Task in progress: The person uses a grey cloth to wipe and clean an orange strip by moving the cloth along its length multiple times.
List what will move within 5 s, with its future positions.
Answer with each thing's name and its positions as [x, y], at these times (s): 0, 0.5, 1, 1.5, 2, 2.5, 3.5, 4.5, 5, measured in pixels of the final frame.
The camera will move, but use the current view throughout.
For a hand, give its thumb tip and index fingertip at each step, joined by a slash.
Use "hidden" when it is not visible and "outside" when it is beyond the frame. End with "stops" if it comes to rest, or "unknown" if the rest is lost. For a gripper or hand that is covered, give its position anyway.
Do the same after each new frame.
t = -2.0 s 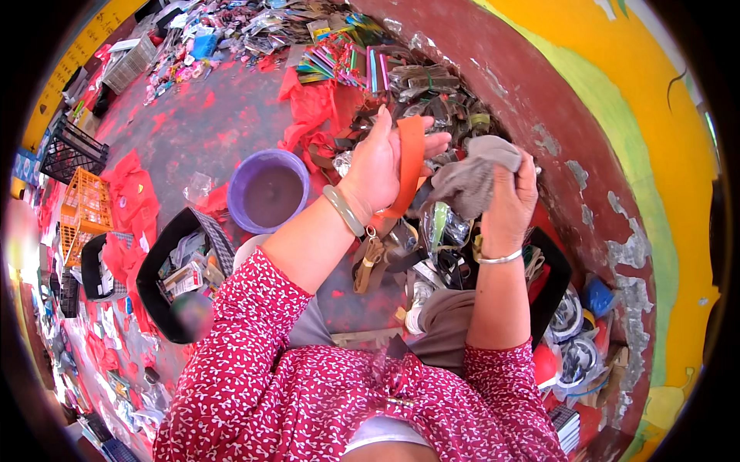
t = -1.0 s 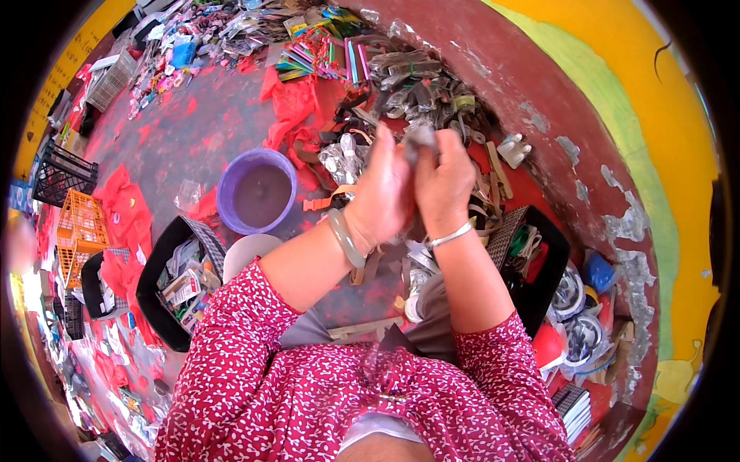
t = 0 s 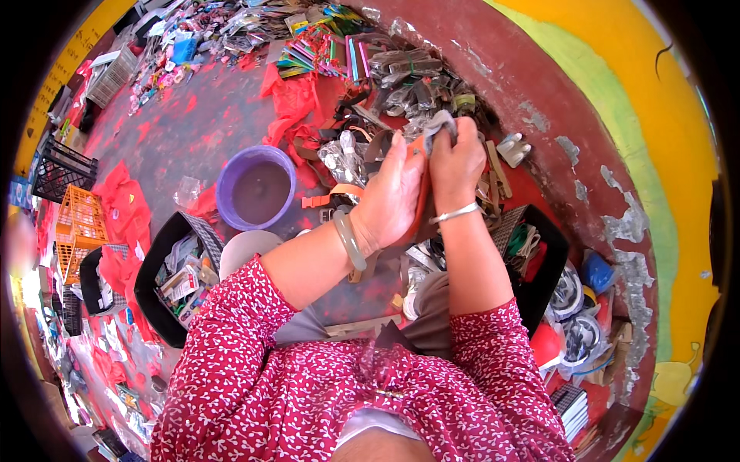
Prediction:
orange strap with buckle: [422, 179] [427, 168] [402, 151] [392, 198] [400, 118] [405, 133] [380, 138] [390, 130] [394, 144]
grey cloth: [439, 126] [469, 162] [470, 150] [409, 127] [416, 127] [428, 115] [400, 145] [386, 150] [405, 136]
left hand: [389, 129]/[444, 136] [385, 122]/[439, 133] [397, 120]/[417, 118] [376, 112]/[416, 117] [386, 121]/[429, 116] [397, 130]/[434, 124] [360, 102]/[406, 99] [376, 112]/[412, 108] [380, 118]/[415, 115]
right hand: [434, 131]/[440, 132] [492, 123]/[491, 121] [505, 122]/[494, 112] [411, 140]/[413, 123] [422, 137]/[428, 127] [427, 128]/[431, 126] [407, 147]/[409, 146] [397, 145]/[400, 150] [403, 139]/[406, 145]

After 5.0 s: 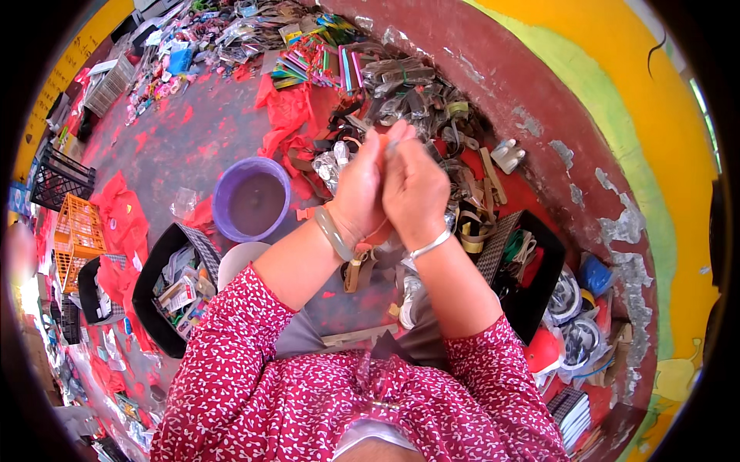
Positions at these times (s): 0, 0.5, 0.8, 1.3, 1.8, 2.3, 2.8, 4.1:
orange strap with buckle: [383, 156] [387, 156] [382, 156] [388, 173] [363, 158] [369, 143] [393, 167] [307, 216]
grey cloth: [393, 148] [399, 142] [394, 145] [409, 184] [438, 168] [368, 168] [406, 138] [400, 151]
left hand: [368, 130]/[404, 125] [370, 130]/[404, 126] [369, 130]/[404, 126] [368, 127]/[411, 129] [332, 106]/[375, 103] [353, 120]/[396, 117] [373, 135]/[413, 131] [369, 134]/[407, 133]
right hand: [391, 151]/[395, 157] [394, 146]/[399, 152] [391, 147]/[395, 155] [420, 133]/[420, 135] [440, 139]/[441, 133] [372, 170]/[377, 161] [401, 146]/[406, 146] [386, 159]/[392, 155]

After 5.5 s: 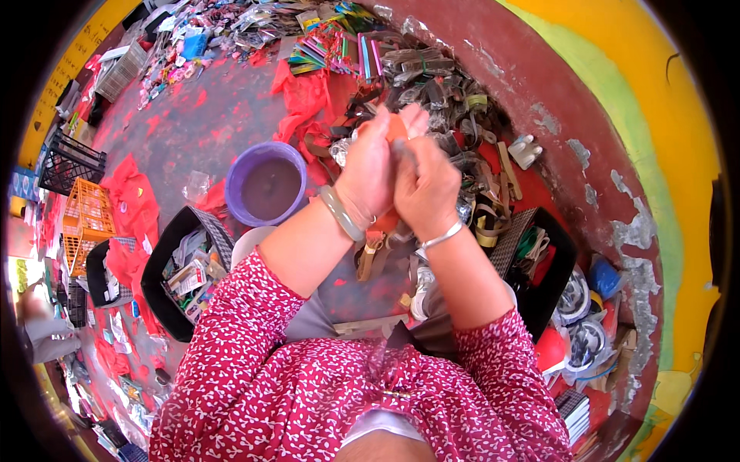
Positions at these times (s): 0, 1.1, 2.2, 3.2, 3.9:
orange strap with buckle: [395, 131] [398, 139] [379, 137] [381, 203] hidden
grey cloth: [400, 148] [396, 157] [431, 195] [391, 142] [370, 127]
left hand: [383, 108]/[421, 110] [388, 121]/[429, 120] [339, 83]/[386, 79] [378, 102]/[425, 103] [342, 99]/[400, 104]
right hand: [408, 150]/[409, 148] [417, 148]/[409, 139] [419, 178]/[406, 162] [406, 168]/[395, 134] [381, 159]/[386, 125]

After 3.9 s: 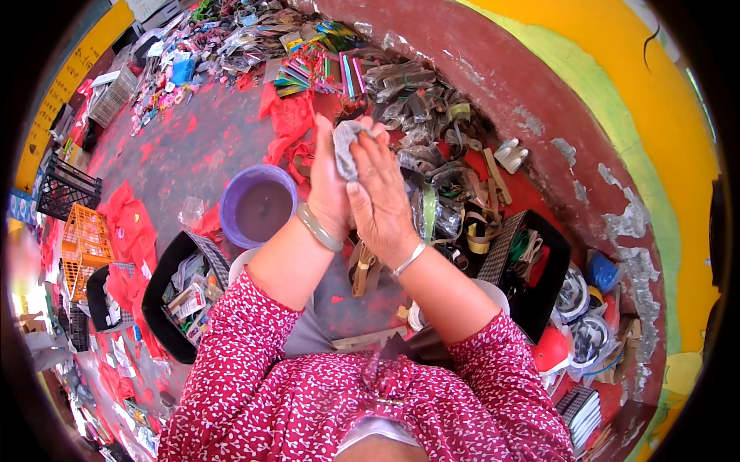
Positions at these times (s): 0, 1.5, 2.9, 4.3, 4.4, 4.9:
orange strap with buckle: hidden [390, 185] [385, 152] [360, 148] [347, 156] [338, 141]
grey cloth: [346, 148] [463, 155] [396, 202] [397, 236] [393, 247] [441, 158]
left hand: [319, 123]/[374, 122] [379, 137]/[407, 130] [382, 128]/[410, 139] [306, 102]/[347, 97] [312, 99]/[352, 92] [301, 97]/[353, 89]
right hand: [358, 177]/[361, 145] [488, 137]/[475, 123] [386, 167]/[376, 164] [390, 215]/[380, 217] [383, 225]/[375, 229] [445, 158]/[441, 141]

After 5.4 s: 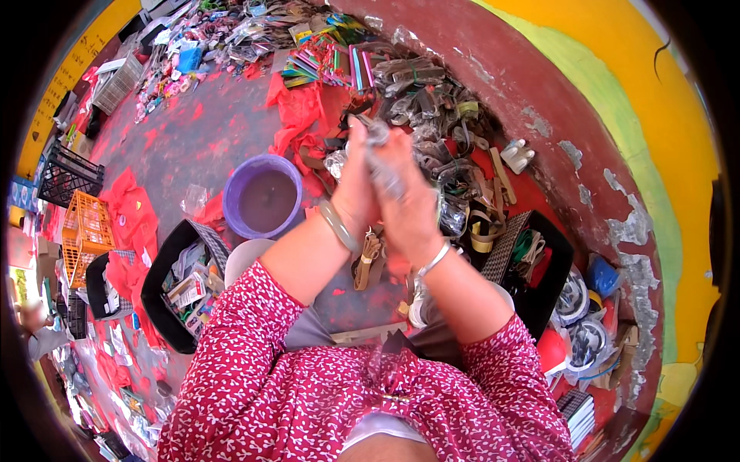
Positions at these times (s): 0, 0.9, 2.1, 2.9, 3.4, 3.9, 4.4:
orange strap with buckle: [397, 266] [390, 129] [321, 124] [331, 134] [359, 142] [361, 143] [355, 114]
grey cloth: [383, 164] [393, 157] [406, 199] [364, 218] [376, 221] [458, 168] [377, 150]
left hand: [345, 119]/[400, 123] [353, 121]/[412, 126] [270, 87]/[307, 71] [305, 91]/[346, 80] [301, 88]/[351, 92] [343, 100]/[372, 97] [342, 105]/[376, 96]
right hand: [379, 181]/[375, 147] [394, 157]/[392, 132] [413, 188]/[397, 144] [370, 209]/[347, 164] [382, 211]/[356, 187] [479, 147]/[470, 124] [366, 189]/[361, 151]

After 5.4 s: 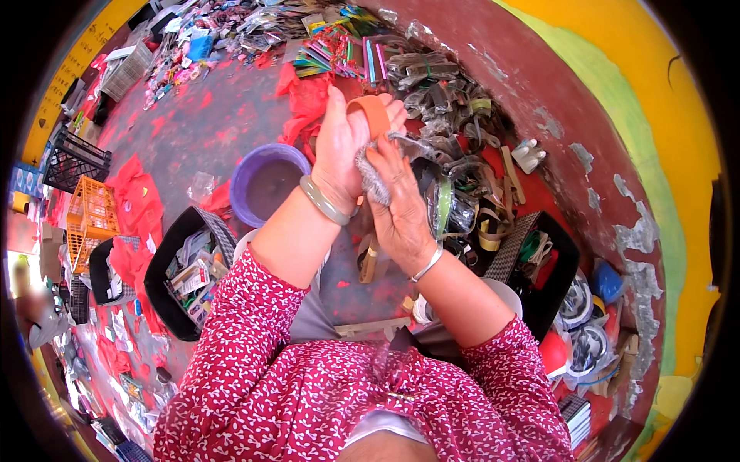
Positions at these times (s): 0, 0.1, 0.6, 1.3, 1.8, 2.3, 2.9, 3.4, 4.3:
orange strap with buckle: [375, 113] [335, 138] [344, 146] [412, 149] [375, 124] [408, 125] [429, 160] [441, 167] [375, 130]
grey cloth: [375, 171] [394, 161] [406, 150] [464, 135] [446, 206] [465, 198] [490, 192] [477, 207] [420, 228]
left hand: [335, 91]/[395, 99] [355, 96]/[410, 100] [370, 103]/[430, 113] [371, 101]/[428, 110] [344, 89]/[372, 73] [366, 102]/[392, 116] [434, 160]/[449, 153] [441, 177]/[460, 172] [351, 83]/[385, 67]
right hand: [375, 185]/[373, 148] [391, 162]/[384, 127] [405, 149]/[401, 113] [488, 125]/[482, 111] [441, 155]/[422, 142] [466, 162]/[458, 136] [525, 136]/[485, 135] [486, 147]/[454, 153] [399, 198]/[385, 162]

